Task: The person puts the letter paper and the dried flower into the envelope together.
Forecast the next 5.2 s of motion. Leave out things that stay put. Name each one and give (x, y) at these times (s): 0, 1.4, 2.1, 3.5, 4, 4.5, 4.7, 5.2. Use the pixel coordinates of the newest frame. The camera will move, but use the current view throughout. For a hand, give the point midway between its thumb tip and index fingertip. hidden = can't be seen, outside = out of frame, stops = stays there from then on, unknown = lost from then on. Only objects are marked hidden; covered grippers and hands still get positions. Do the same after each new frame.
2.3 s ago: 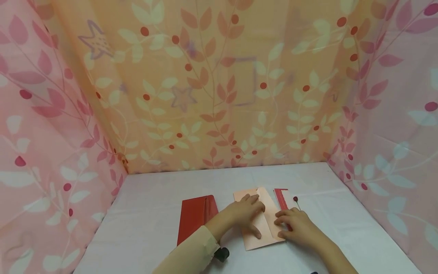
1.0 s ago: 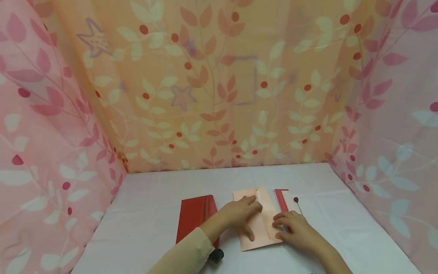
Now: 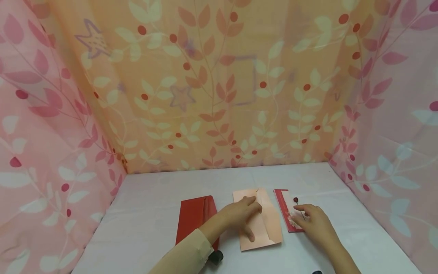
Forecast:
red and white letter paper: (288, 208) (290, 209) (290, 211) (275, 211) (272, 212) (269, 211) stops
right hand: (293, 214) (297, 220) (299, 218) (282, 222) (279, 218) (277, 218) (276, 219) (270, 221)

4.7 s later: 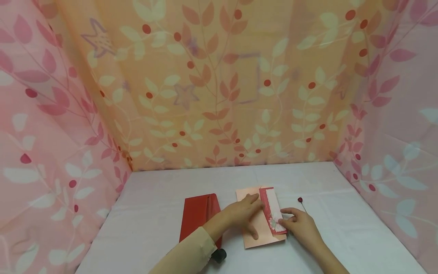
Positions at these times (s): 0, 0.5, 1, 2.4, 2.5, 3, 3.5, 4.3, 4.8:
right hand: (280, 218) (273, 220) (269, 220) (264, 222) (264, 221) (268, 221) (285, 209) (303, 206) (306, 211)

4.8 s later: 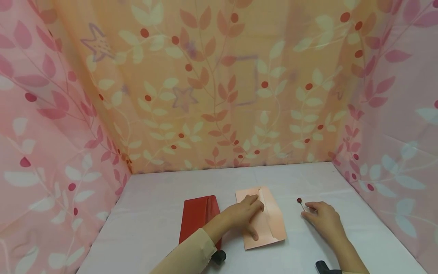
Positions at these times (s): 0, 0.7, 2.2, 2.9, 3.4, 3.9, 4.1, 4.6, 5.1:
dried red flower with stem: (302, 206) (300, 206) (290, 197) (273, 197) (266, 202) (260, 205) hidden hidden hidden
right hand: (305, 212) (305, 212) (292, 204) (277, 205) (268, 209) (264, 212) (261, 213) (257, 216) (257, 217)

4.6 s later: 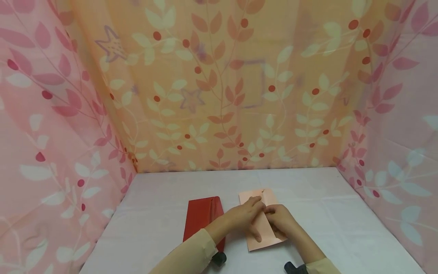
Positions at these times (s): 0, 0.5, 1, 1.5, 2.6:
right hand: (261, 218) (261, 219) (261, 217) (268, 217) (275, 221)

